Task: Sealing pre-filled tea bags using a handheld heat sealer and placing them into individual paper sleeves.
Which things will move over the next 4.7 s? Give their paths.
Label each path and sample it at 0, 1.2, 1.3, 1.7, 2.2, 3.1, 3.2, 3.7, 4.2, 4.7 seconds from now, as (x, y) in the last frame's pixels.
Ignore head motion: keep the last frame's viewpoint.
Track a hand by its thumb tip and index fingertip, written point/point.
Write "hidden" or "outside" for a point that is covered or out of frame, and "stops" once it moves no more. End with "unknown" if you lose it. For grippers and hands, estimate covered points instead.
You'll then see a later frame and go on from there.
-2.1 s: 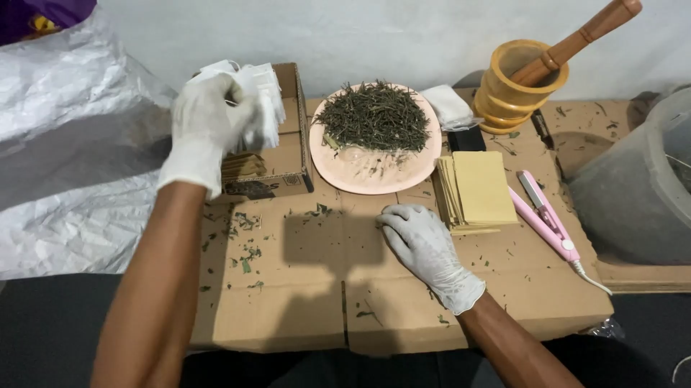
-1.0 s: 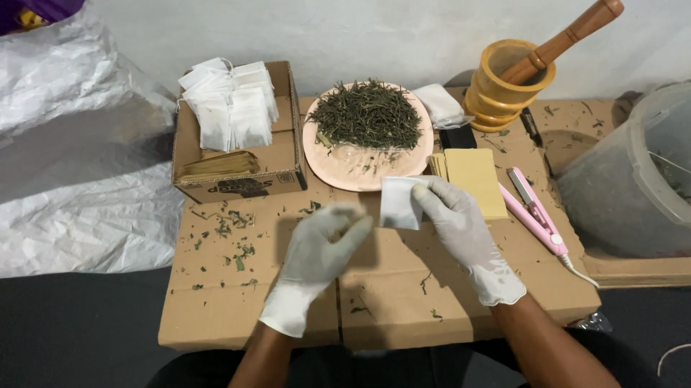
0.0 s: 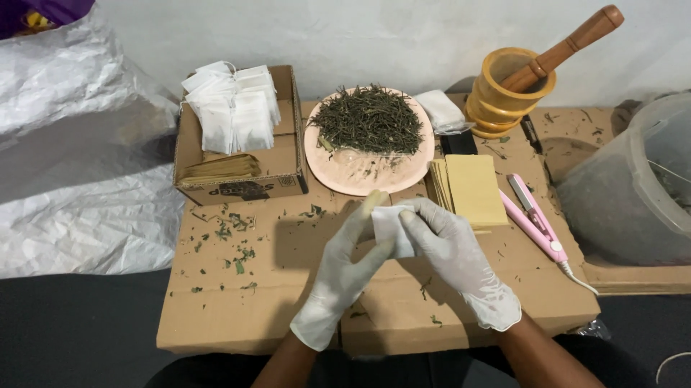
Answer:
white tea bag: (392, 230) (368, 225) (365, 223) (364, 223) (369, 230) (384, 245) (385, 247) (395, 260) stops
pink handheld heat sealer: (534, 219) (534, 219) (534, 219) (531, 211) (577, 196) (433, 252) (427, 253) (420, 247) stops
left hand: (396, 243)/(381, 189) (363, 234)/(356, 195) (361, 235)/(353, 192) (358, 235)/(351, 192) (366, 241)/(358, 198) (385, 257)/(380, 211) (388, 257)/(386, 213) stops
right hand: (399, 210)/(389, 217) (518, 184)/(549, 165) (511, 200)/(542, 177) (510, 214)/(535, 208) (559, 201)/(582, 180) (427, 264)/(423, 235) (417, 265)/(416, 238) (409, 260)/(404, 237) (403, 257)/(398, 236) (403, 256)/(398, 238)

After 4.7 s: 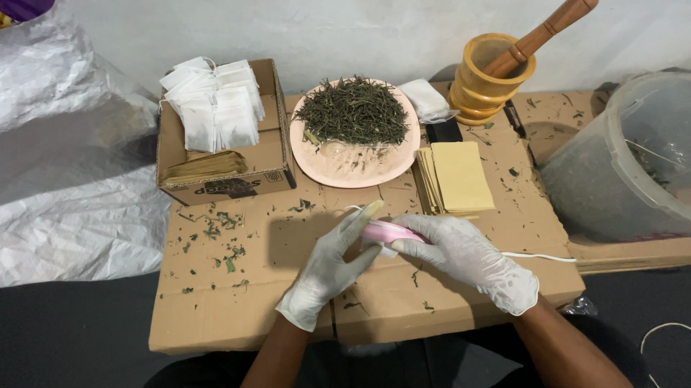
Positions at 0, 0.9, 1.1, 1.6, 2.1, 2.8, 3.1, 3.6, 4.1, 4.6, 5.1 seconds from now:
white tea bag: (385, 251) hidden hidden hidden hidden hidden hidden (367, 236) stops
pink handheld heat sealer: (403, 235) (398, 235) (397, 234) (392, 233) (389, 231) (387, 231) (387, 230) (385, 219) stops
left hand: (380, 249)/(378, 202) (381, 246)/(377, 211) (383, 244)/(376, 208) (383, 243)/(374, 207) (379, 241)/(368, 200) (374, 242)/(360, 191) (366, 239)/(358, 188) (363, 229)/(355, 174) stops
right hand: (393, 246)/(387, 228) (391, 247)/(382, 227) (391, 246)/(382, 225) (388, 250)/(384, 230) (383, 246)/(375, 226) (378, 245)/(368, 222) (376, 245)/(368, 223) (375, 235)/(369, 222) (373, 240)/(370, 239) (372, 233)/(384, 245) (375, 237)/(372, 234)

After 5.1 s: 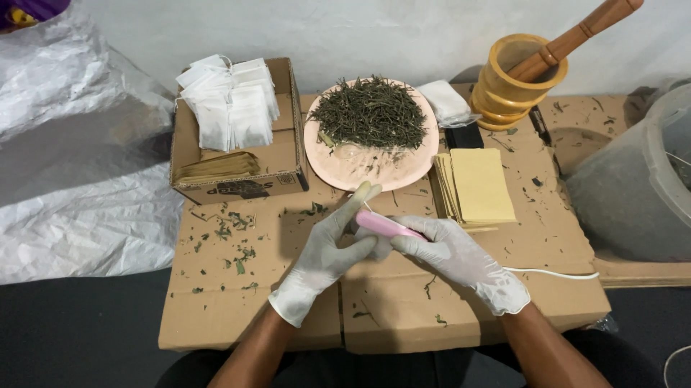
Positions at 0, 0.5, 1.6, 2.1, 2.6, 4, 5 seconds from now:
white tea bag: (380, 246) (381, 246) (381, 245) (380, 243) (367, 226) (360, 224) hidden
pink handheld heat sealer: (396, 230) (397, 229) (398, 228) (397, 226) (382, 213) (375, 211) (375, 211)
left hand: (379, 242)/(371, 186) (381, 240)/(374, 185) (382, 239)/(372, 182) (376, 237)/(367, 183) (362, 224)/(357, 171) (361, 222)/(356, 168) unknown
right hand: (390, 249)/(387, 245) (391, 249)/(386, 237) (390, 241)/(385, 220) (389, 239)/(386, 214) (379, 224)/(377, 203) (373, 223)/(375, 200) (373, 223)/(374, 198)

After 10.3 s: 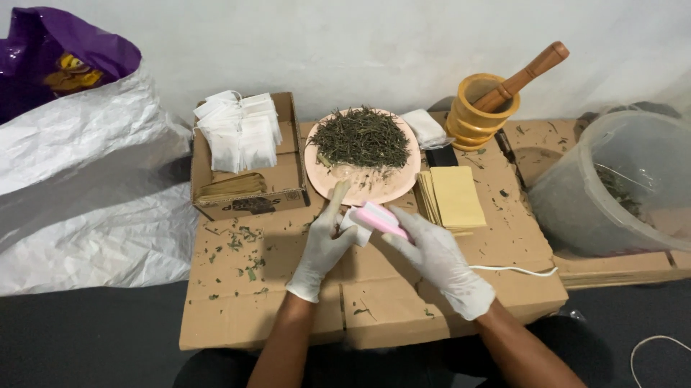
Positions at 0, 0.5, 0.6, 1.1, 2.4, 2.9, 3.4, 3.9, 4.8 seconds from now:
white tea bag: (357, 228) (356, 224) (356, 223) (357, 222) (356, 222) (356, 222) (356, 223) (343, 212) (379, 248)
pink handheld heat sealer: (389, 223) (556, 176) (564, 179) (532, 199) (526, 211) stops
tan paper sleeve: (457, 196) (457, 196) (457, 196) (457, 196) (457, 196) (456, 197) (457, 195) (450, 197) (377, 276)
left hand: (356, 229)/(344, 184) (351, 230)/(338, 183) (351, 230)/(338, 182) (356, 231)/(339, 186) (351, 230)/(335, 186) (353, 231)/(337, 185) (352, 231)/(337, 186) (344, 220)/(320, 171) (383, 255)/(380, 203)
right hand: (387, 239)/(389, 207) (518, 189)/(534, 163) (525, 191)/(538, 180) (497, 211)/(514, 210) (463, 235)/(461, 215) (462, 231)/(464, 223) (483, 225)/(476, 218) (481, 200)/(470, 192) (383, 239)/(378, 233)

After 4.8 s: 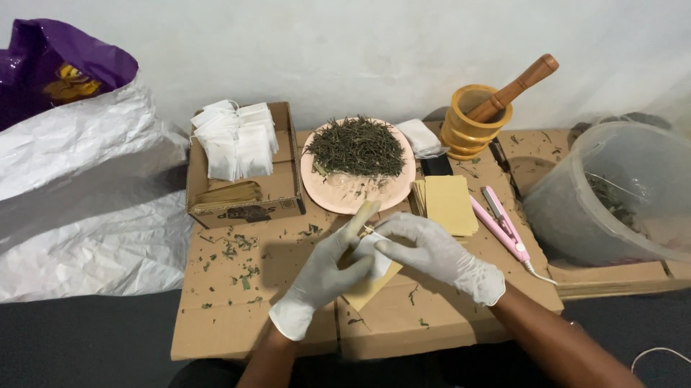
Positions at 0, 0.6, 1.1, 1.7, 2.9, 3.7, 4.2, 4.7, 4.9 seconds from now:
white tea bag: (373, 257) (366, 253) (369, 257) (370, 238) (368, 242) (375, 254) (388, 242) (402, 257) hidden
tan paper sleeve: (370, 285) (369, 286) (369, 296) (345, 244) (352, 265) (353, 235) (352, 231) (374, 233) (374, 233)
left hand: (376, 263)/(373, 211) (370, 261)/(365, 212) (376, 262)/(378, 235) (369, 248)/(359, 224) (366, 239)/(369, 240) (357, 220)/(369, 199) (374, 232)/(355, 230) (380, 226)/(368, 234) (383, 226)/(370, 235)
right hand: (376, 247)/(371, 241) (374, 249)/(371, 239) (368, 249)/(361, 244) (382, 234)/(380, 229) (375, 243)/(366, 221) (366, 247)/(365, 241) (367, 241)/(371, 239) (390, 233)/(390, 240) (389, 244)/(390, 238)

